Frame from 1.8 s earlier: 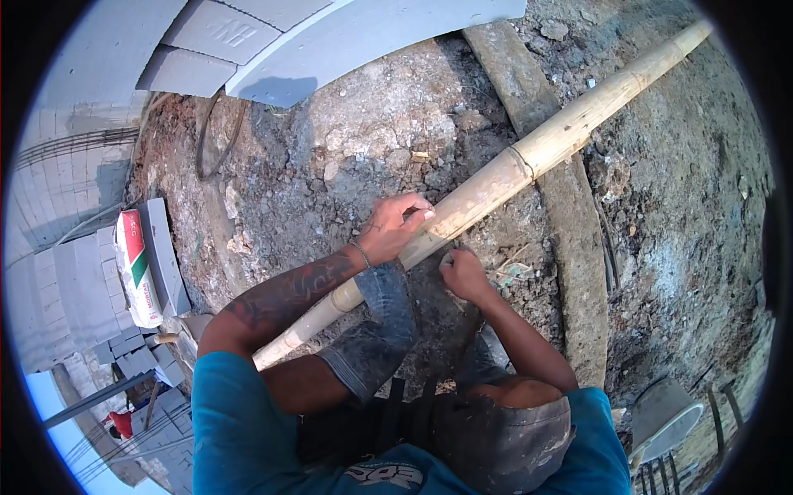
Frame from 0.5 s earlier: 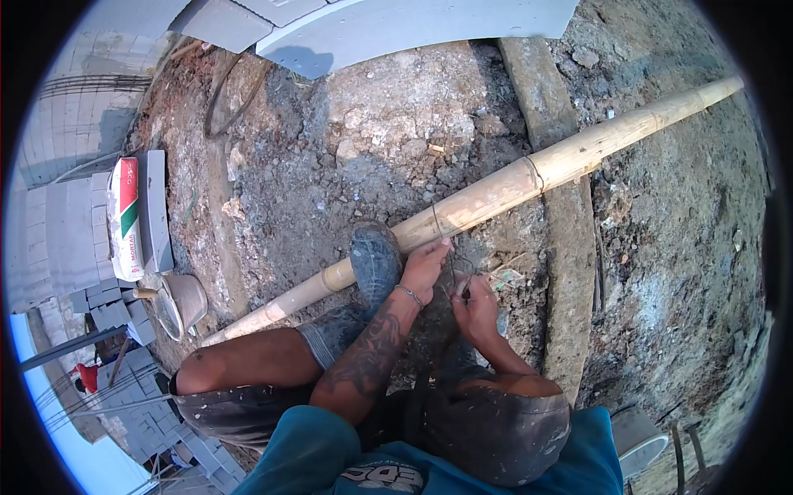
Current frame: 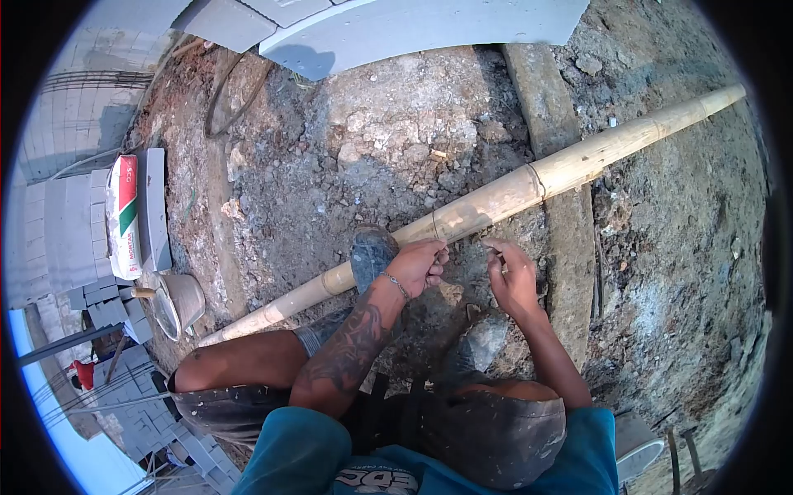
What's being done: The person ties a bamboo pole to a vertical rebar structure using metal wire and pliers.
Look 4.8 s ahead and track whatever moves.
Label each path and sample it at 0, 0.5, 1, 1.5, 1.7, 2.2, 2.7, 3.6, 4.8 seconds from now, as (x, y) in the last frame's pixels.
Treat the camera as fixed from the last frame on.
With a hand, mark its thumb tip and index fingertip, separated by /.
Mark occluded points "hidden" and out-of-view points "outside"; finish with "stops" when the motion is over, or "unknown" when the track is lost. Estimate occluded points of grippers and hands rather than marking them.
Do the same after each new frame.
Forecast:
long metal pliers: (597, 280) (597, 280) (597, 280) (597, 280) (597, 280) (597, 280) (597, 280) (597, 280) (480, 278)
left hand: (443, 240)/(445, 248) (441, 247)/(443, 254) (450, 228)/(452, 233) (438, 252)/(437, 261) (439, 250)/(442, 260) (449, 227)/(455, 239) (431, 201)/(429, 201) (448, 247)/(453, 254) (447, 249)/(455, 266)
right hand: (486, 269)/(480, 249) (455, 251)/(449, 240) (447, 256)/(455, 259) (458, 246)/(458, 248) (452, 240)/(454, 242) (449, 253)/(450, 252) (446, 242)/(452, 252) (609, 254)/(616, 253) (484, 291)/(479, 279)

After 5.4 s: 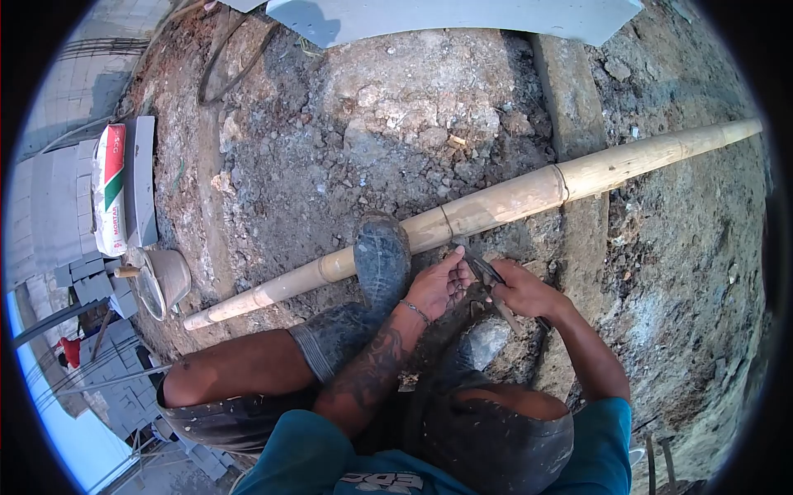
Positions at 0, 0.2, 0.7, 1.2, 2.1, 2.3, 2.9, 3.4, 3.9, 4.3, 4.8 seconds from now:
long metal pliers: (491, 277) (489, 283) (482, 302) (489, 313) (487, 313) (492, 311) (507, 296) (498, 293) (518, 277) (503, 294) (504, 300)
left hand: (461, 249)/(463, 266) (459, 250)/(460, 266) (483, 246)/(492, 263) (479, 243)/(482, 259) (491, 256)/(489, 270) (479, 245)/(482, 268) (486, 249)/(485, 264) (492, 243)/(492, 263) (483, 231)/(501, 249) (484, 249)/(489, 265) (490, 247)/(491, 266)
right hand: (497, 291)/(491, 279) (488, 293)/(486, 286) (482, 297)/(479, 290) (488, 324)/(502, 310) (489, 310)/(484, 328) (485, 325)/(488, 324) (504, 307)/(512, 305) (510, 303)/(512, 321) (519, 299)/(528, 273) (504, 306)/(510, 311) (497, 316)/(509, 306)

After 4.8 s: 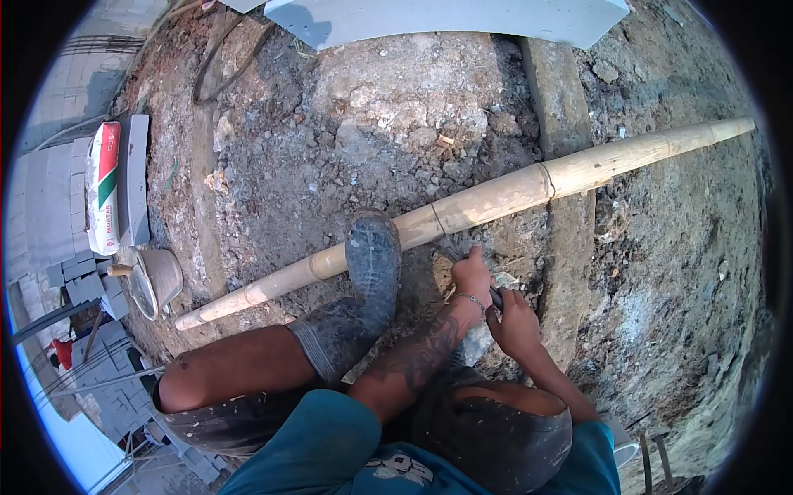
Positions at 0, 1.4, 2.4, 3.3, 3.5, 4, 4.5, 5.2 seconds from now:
long spliced bamboo pole: (494, 198) (494, 198) (494, 198) (494, 198) (494, 198) (500, 197) (503, 197) (525, 220)
long metal pliers: (492, 293) (495, 291) (470, 292) (488, 287) (481, 292) (533, 291) (537, 296) (550, 323)
left hand: (478, 243)/(479, 262) (473, 242)/(482, 259) (470, 256)/(476, 279) (474, 248)/(473, 258) (480, 253)/(488, 264) (479, 239)/(465, 188) (478, 235)/(472, 194) (489, 264)/(483, 215)
right hand: (485, 310)/(498, 301) (495, 299)/(504, 286) (472, 314)/(479, 307) (484, 298)/(491, 297) (475, 299)/(478, 318) (518, 311)/(521, 312) (518, 315)/(531, 309) (596, 192)/(603, 189)

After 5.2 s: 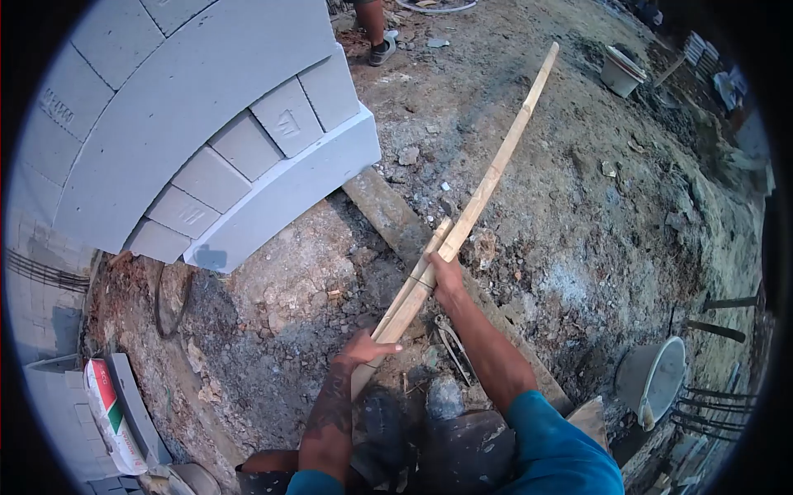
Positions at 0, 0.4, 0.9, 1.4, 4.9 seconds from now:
long spliced bamboo pole: (406, 306) (404, 288) hidden hidden hidden
left hand: (397, 347)/(378, 322) (369, 375)/(346, 324) unknown
right hand: (428, 252)/(439, 243) (452, 190)/(430, 187) unknown

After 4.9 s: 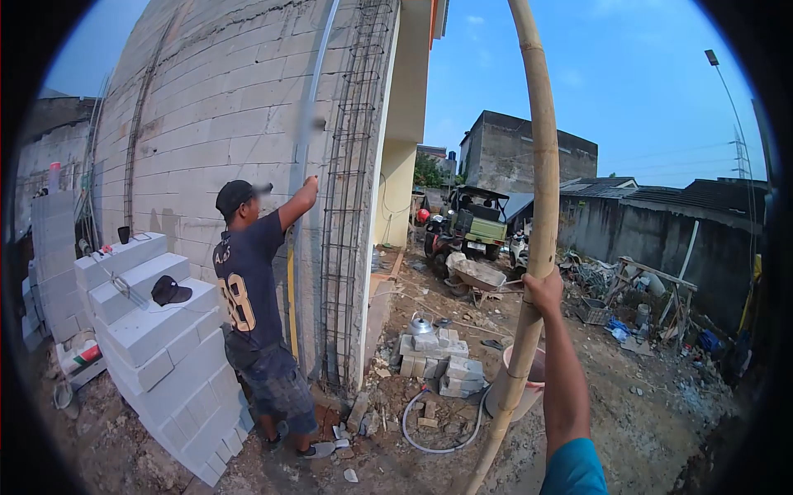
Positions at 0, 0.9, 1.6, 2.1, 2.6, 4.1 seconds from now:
long spliced bamboo pole: hidden (470, 313) (469, 289) (456, 289) (448, 290) (451, 239)
thin metal tie wire: hidden (483, 350) (495, 330) (487, 329) (478, 330) (452, 270)

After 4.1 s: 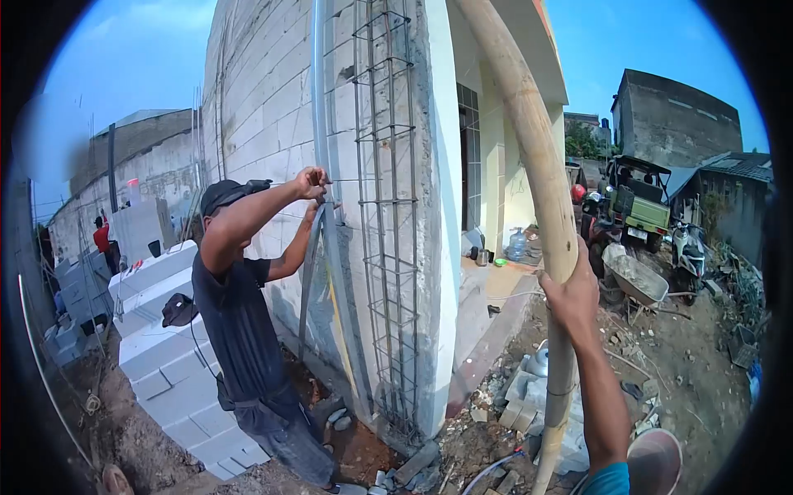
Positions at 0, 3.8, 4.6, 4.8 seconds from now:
long spliced bamboo pole: (563, 334) (265, 281) stops
left hand: (339, 319)/(352, 317) outside unknown
right hand: (549, 272)/(583, 234) (484, 269)/(490, 253) unknown

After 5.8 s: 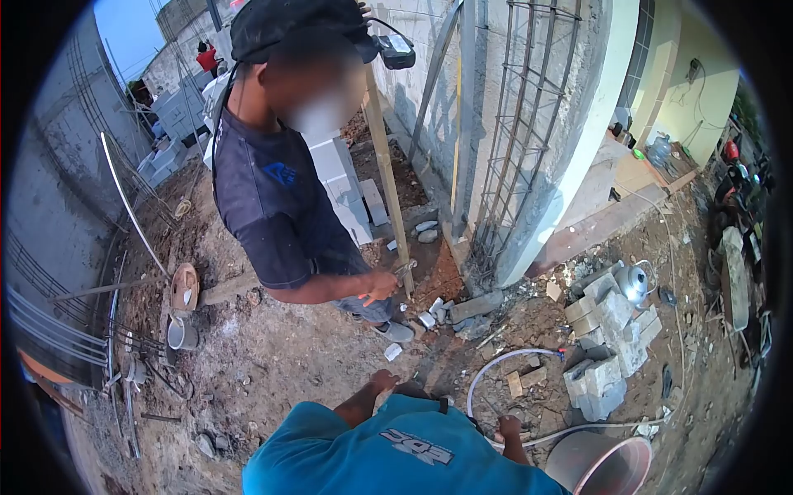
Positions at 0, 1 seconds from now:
left hand: (401, 381)/(391, 382) (414, 370)/(400, 375)

